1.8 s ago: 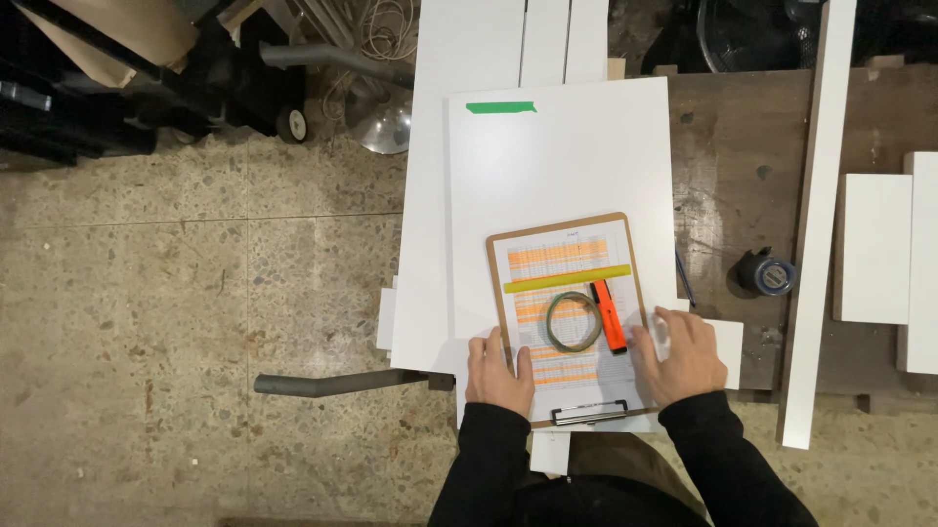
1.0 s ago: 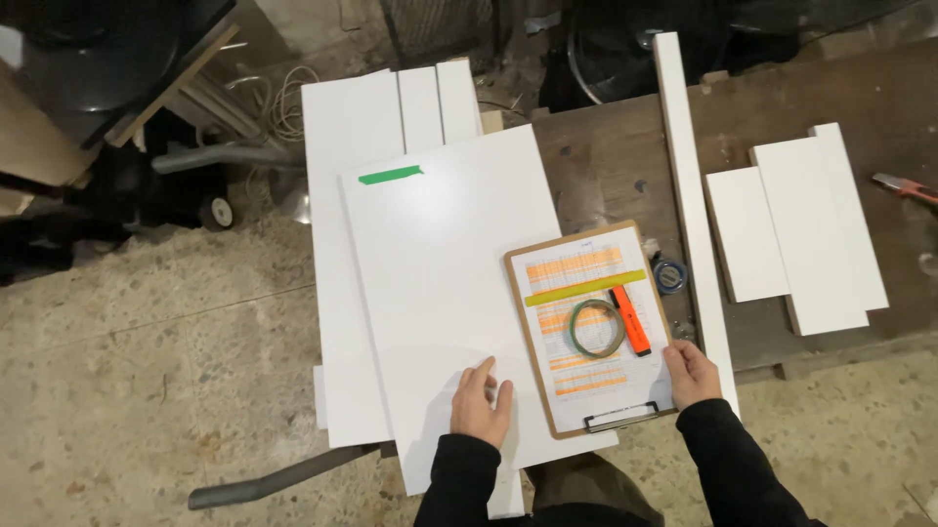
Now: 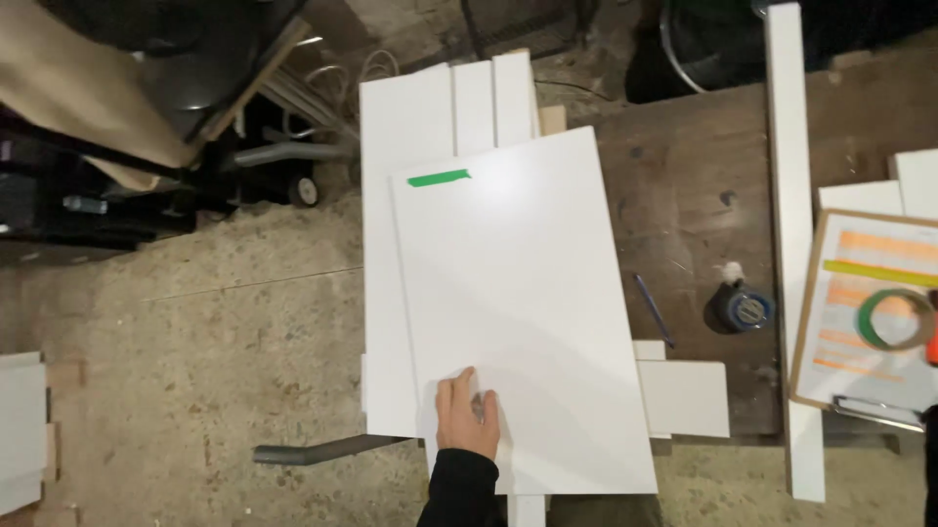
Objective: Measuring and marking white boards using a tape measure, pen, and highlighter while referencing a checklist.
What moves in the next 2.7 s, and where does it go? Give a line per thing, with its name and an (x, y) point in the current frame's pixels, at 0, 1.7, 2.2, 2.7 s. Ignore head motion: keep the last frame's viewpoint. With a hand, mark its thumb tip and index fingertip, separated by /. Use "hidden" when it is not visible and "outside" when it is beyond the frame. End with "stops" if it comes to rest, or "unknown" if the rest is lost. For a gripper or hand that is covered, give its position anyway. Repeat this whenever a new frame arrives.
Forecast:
large white panel with green tape label: (520, 315) outside outside outside
left hand: (496, 400)/(479, 376) outside outside outside

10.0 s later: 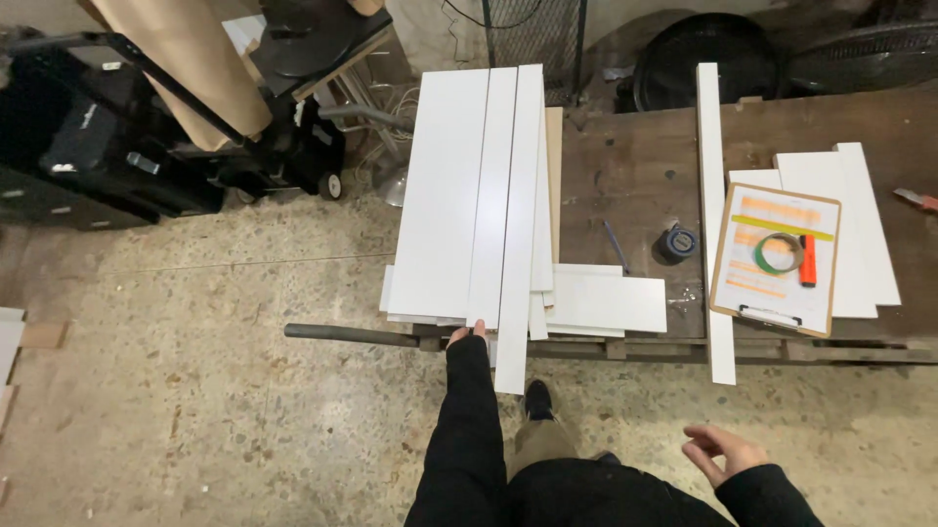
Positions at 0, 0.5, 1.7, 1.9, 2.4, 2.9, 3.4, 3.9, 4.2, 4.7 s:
medium-length white slat: (492, 195) (497, 207) (609, 229) (634, 212) stops
thin white stick: hidden hidden hidden hidden hidden (596, 287) (661, 361) (587, 221) (447, 245) (475, 326)
long white slat: (520, 224) (520, 224) (520, 224) (520, 224) (542, 211) (519, 205) stops
left hand: (482, 321)/(469, 327) (480, 325)/(482, 335) (541, 336)/(527, 333) (535, 333)/(498, 309) (537, 335)/(512, 304) (551, 332)/(548, 316) (651, 363)/(641, 368) (596, 264)/(605, 269) (463, 294)/(458, 300) (503, 373)/(480, 372)
right hand: (686, 451)/(692, 437) (627, 405)/(627, 389) (629, 340)/(640, 324) (588, 328)/(594, 316) (575, 319)/(578, 321) (628, 402)/(625, 397) (705, 484)/(700, 473) (666, 382)/(675, 365) (615, 374)/(620, 368) (529, 355)/(527, 360)

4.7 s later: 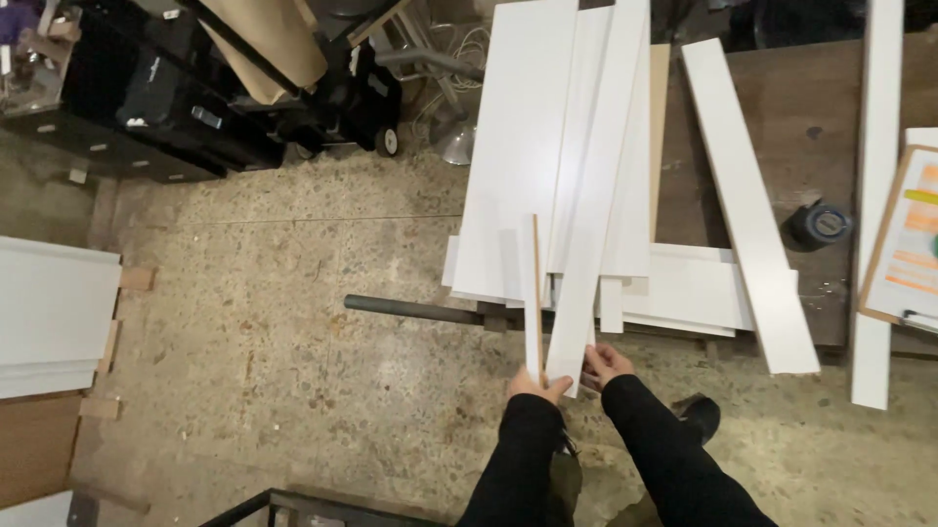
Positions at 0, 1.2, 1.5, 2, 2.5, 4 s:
medium-length white slat: (747, 205) (747, 205) (747, 205) (747, 205) (747, 205) (833, 119)
thin white stick: (533, 329) (513, 276) (598, 281) (660, 243) (682, 208) (757, 180)
left hand: (564, 377)/(538, 373) (523, 302)/(517, 299) (597, 303)/(600, 299) (669, 280)/(649, 253) (694, 251)/(666, 220) (810, 263)/(780, 251)
right hand: (590, 348)/(588, 351) (738, 442)/(739, 439) (708, 427)/(716, 413) (832, 401)/(836, 388) (882, 383)/(884, 374) (837, 293)/(831, 298)

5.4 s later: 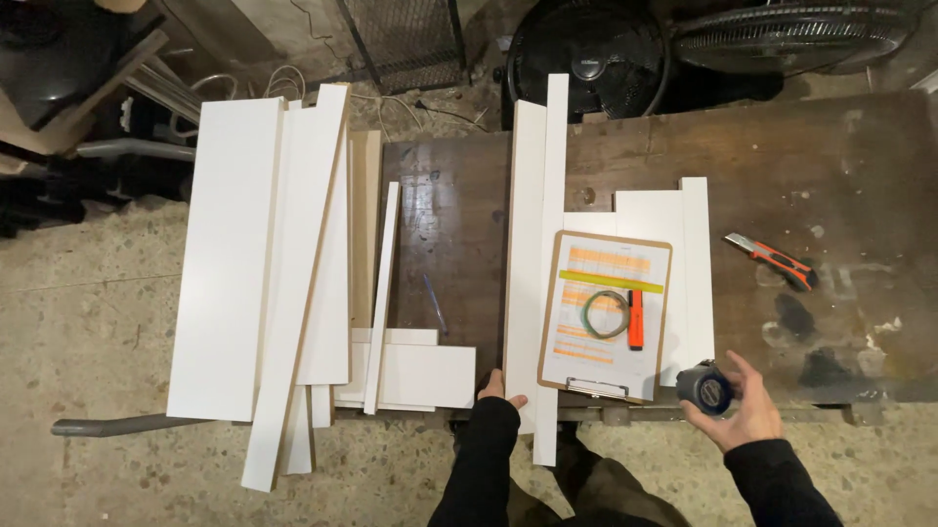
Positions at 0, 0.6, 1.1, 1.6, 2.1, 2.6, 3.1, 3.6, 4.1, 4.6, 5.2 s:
long white slat: (296, 283) (296, 283) (296, 283) (296, 283) (296, 283) (329, 269) (322, 297) (497, 257) (482, 257) (378, 356) (378, 356)
wide white plank: (226, 256) (226, 256) (226, 256) (226, 256) (226, 256) (226, 256) (226, 256) (226, 256) (226, 256) (226, 256) (280, 235)
black and blue tape measure: (706, 388) (729, 364) (754, 315) (725, 315) (670, 316) stops
left hand: (525, 398)/(500, 370) (535, 391)/(505, 366) (541, 416)/(516, 386) (525, 449)/(507, 428) (338, 428)/(299, 423) (315, 448)/(283, 437) (341, 474)/(319, 452) (522, 416)/(493, 404) (530, 420)/(484, 390) (319, 409)/(317, 427) (294, 375)/(300, 371)
right hand: (686, 409)/(733, 354) (707, 382)/(754, 332) (727, 332)/(782, 291) (697, 328)/(740, 284) (575, 400)/(585, 367) (447, 424)/(452, 393) (399, 444)/(414, 414) (592, 460)/(598, 438) (677, 432)/(685, 416) (592, 408)/(598, 388) (443, 431)/(454, 405)

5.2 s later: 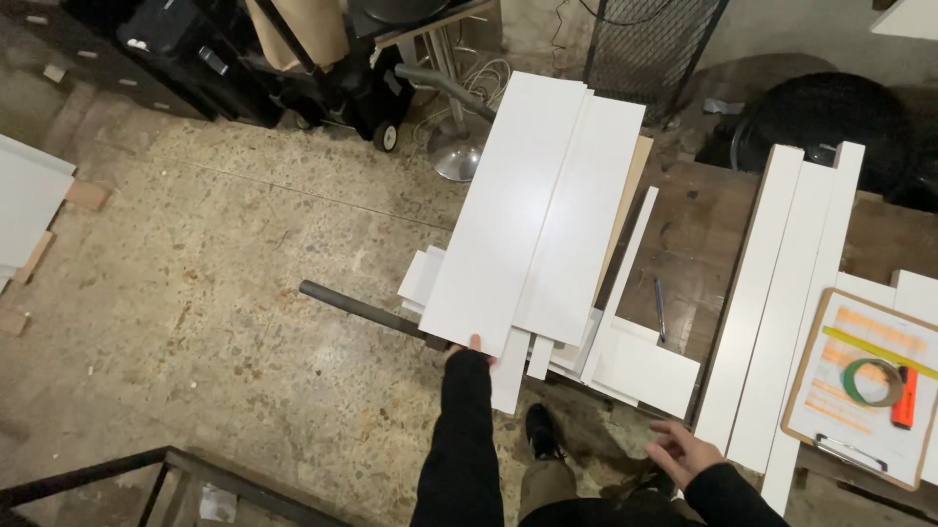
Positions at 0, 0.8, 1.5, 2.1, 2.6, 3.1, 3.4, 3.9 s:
wide white plank: (504, 209) (591, 295) (662, 175) (744, 276) (826, 275) outside outside outside
left hand: (475, 332)/(474, 332) (495, 384)/(505, 348) (543, 249)/(565, 246) (491, 150)/(594, 150) (494, 122)/(542, 118) (582, 214)/(586, 210) outside outside
right hand: (650, 443)/(652, 425) (644, 334)/(615, 340) (706, 407)/(732, 369) (853, 354)/(857, 340) outside unknown

